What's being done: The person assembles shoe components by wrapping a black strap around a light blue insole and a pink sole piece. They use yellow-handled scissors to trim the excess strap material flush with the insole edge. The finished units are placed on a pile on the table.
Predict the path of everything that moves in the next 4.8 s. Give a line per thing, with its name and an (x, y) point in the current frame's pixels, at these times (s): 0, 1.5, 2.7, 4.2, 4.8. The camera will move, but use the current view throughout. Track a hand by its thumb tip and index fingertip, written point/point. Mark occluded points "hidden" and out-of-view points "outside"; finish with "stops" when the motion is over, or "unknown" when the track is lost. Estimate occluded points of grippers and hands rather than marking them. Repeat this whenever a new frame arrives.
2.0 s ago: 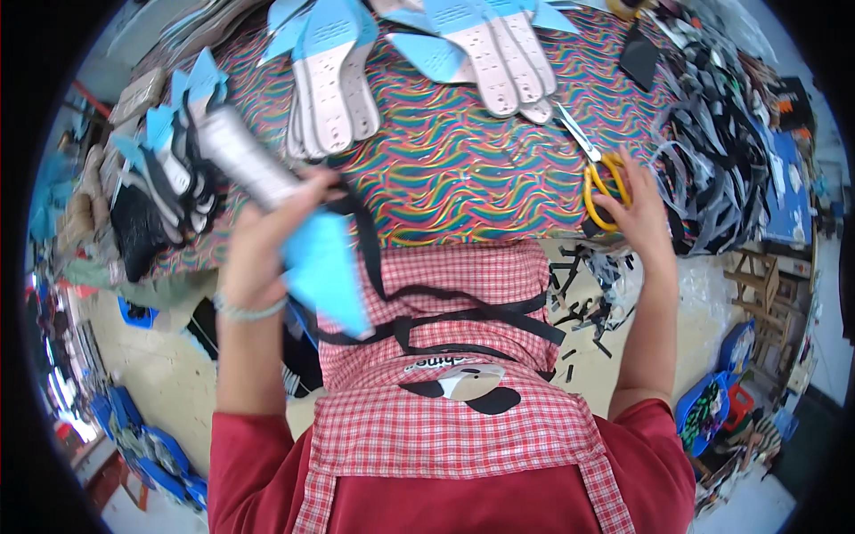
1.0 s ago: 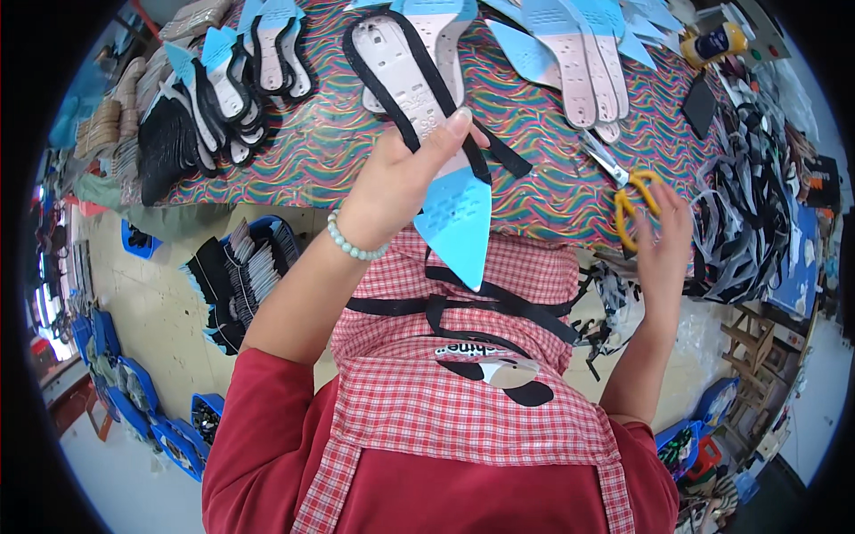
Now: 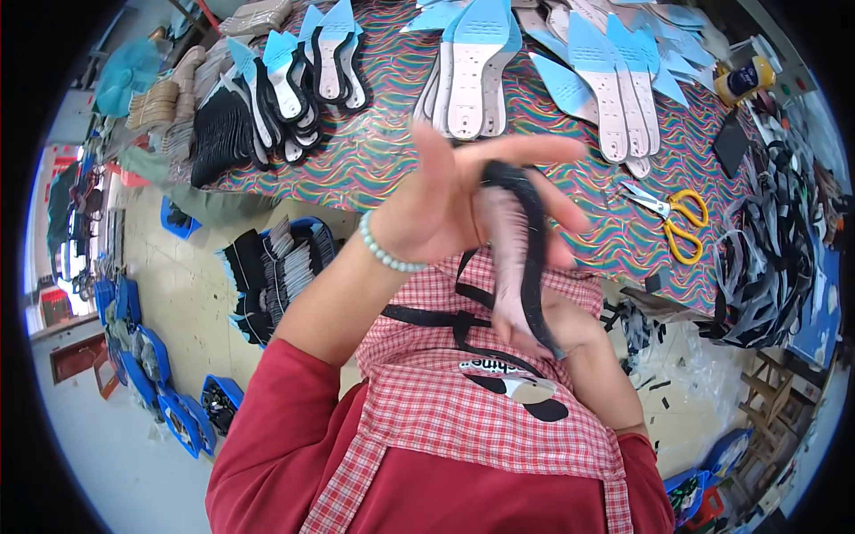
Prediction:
blue and pink insole: (518, 260) (356, 44) hidden hidden hidden
blue and pink insole: (473, 60) (473, 60) (356, 47) (469, 201) (517, 176)
long black strap: (465, 274) (540, 214) (539, 240) (524, 207) (539, 206)
left hand: (437, 122)/(578, 163) (510, 169)/(508, 156) (375, 94)/(381, 61) (465, 168)/(519, 125) (541, 155)/(557, 148)
right hand: (506, 302)/(490, 317) (568, 158)/(550, 155) (543, 127)/(541, 119) (522, 221)/(508, 195) (512, 250)/(513, 254)

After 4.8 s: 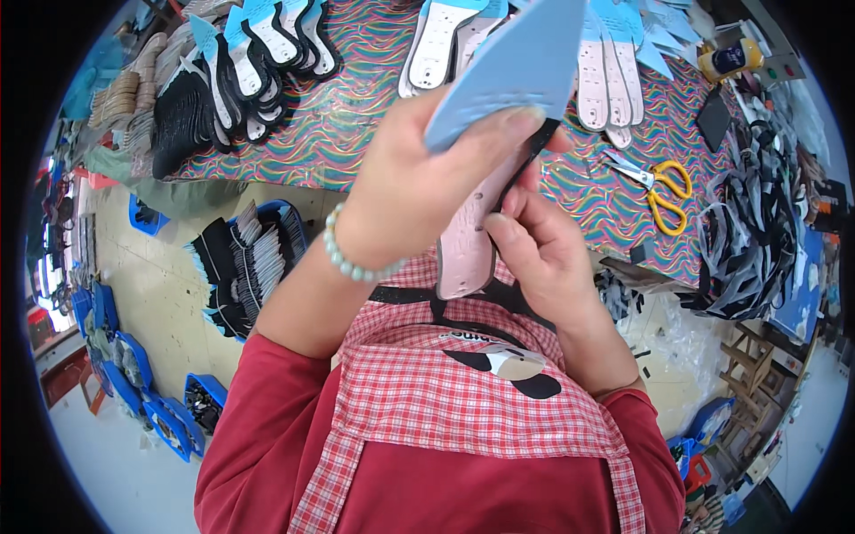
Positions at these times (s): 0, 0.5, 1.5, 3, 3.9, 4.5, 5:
yellow-handled scissors: (652, 184) (652, 184) (652, 184) (652, 184) (652, 184) (587, 261) (533, 250)
blue and pink insole: (497, 140) (494, 142) (364, 111) (471, 190) (368, 211) (414, 139) (412, 145)
long black strap: (521, 174) (511, 242) (499, 197) (531, 227) (497, 252) (476, 129) (461, 85)
left hand: (528, 114)/(542, 108) (514, 158)/(504, 117) (337, 62)/(371, 92) (472, 116)/(519, 136) (393, 221)/(401, 219) (432, 108)/(460, 113) (431, 109)/(457, 113)
right hand: (492, 223)/(493, 227) (533, 150)/(525, 161) (458, 223)/(475, 177) (502, 220)/(523, 202) (607, 216)/(596, 188) (568, 281)/(595, 217) (521, 257)/(547, 191)

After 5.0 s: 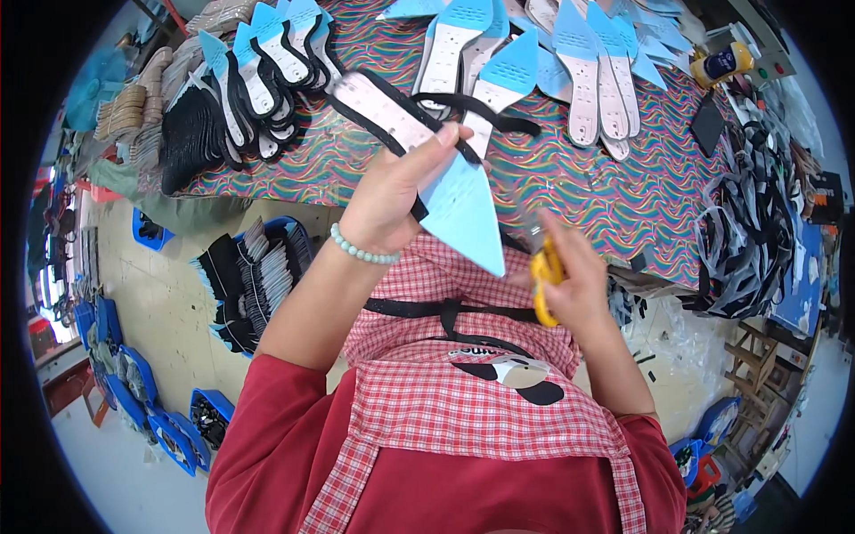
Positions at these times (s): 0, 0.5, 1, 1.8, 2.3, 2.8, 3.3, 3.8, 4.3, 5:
yellow-handled scissors: (541, 260) (647, 194) stops
blue and pink insole: (427, 163) (463, 167) (510, 266) (302, 36) stops
blue and pink insole: (497, 91) (497, 91) (497, 91) (498, 123) (440, 167) (462, 171) (470, 154) (477, 145) (471, 124) (428, 128)
long black strap: (474, 107) (474, 107) (474, 107) (484, 236) (507, 236) (507, 204) (516, 188) (485, 190) (488, 236) (493, 233)
left hand: (447, 130)/(470, 133) (438, 94)/(473, 85) (480, 280)/(538, 245) (530, 103)/(524, 48) (461, 132)/(469, 130) (478, 166)/(482, 155) (474, 125)/(515, 104) (494, 118)/(515, 104) (505, 147)/(505, 139) (455, 115)/(480, 153)
right hand: (529, 267)/(553, 204) (517, 212)/(517, 216) (475, 261)/(463, 234) (563, 286)/(558, 280) (513, 169)/(511, 161) (511, 168)/(521, 158) (517, 180)/(494, 166) (497, 219)/(492, 216) (520, 178)/(533, 169) (524, 176)/(529, 133)

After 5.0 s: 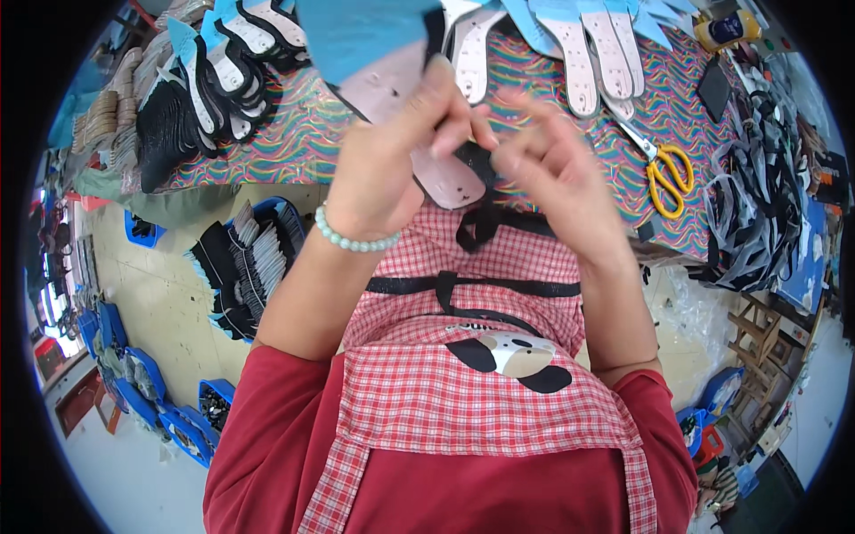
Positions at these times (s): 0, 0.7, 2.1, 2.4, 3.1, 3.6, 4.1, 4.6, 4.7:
yellow-handled scissors: (656, 159) (656, 159) (656, 159) (656, 159) (658, 159) (582, 222) (543, 204) (675, 185) (675, 185)
blue and pink insole: (394, 87) (425, 82) (469, 129) (450, 139) (261, 150) (445, 100) (444, 108) (506, 109) (524, 117)
long black strap: (481, 207) (531, 224) (555, 184) (502, 155) (429, 159) (501, 87) (509, 92) (390, 117) (390, 117)
left hand: (428, 71)/(463, 113) (448, 149)/(455, 126) (491, 111)/(517, 103) (484, 125)/(495, 112) (257, 100)/(302, 65) (461, 65)/(480, 67) (471, 67)/(497, 73) (537, 110)/(541, 136) (546, 117)/(546, 135)
right hand: (517, 138)/(520, 89) (525, 135)/(535, 106) (500, 166)/(523, 158) (500, 174)/(494, 166) (678, 201)/(684, 169) (555, 250)/(592, 182) (503, 236)/(541, 145) (623, 176)/(617, 159) (554, 170)/(541, 174)

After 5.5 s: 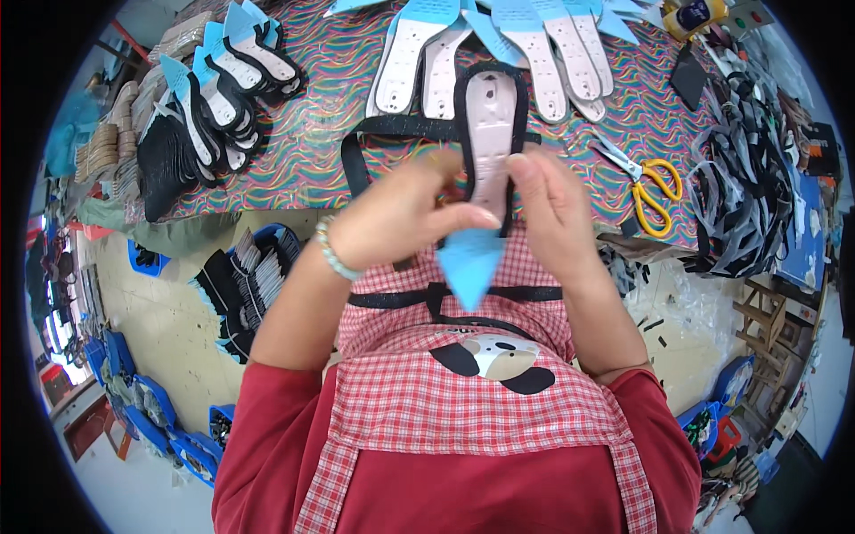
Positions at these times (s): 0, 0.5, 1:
blue and pink insole: (485, 180) (488, 226) (238, 52)
left hand: (480, 189)/(480, 152) (399, 90)/(543, 120) (279, 100)/(265, 56)
right hand: (508, 162)/(496, 169) (492, 205)/(473, 248) (516, 157)/(531, 140)

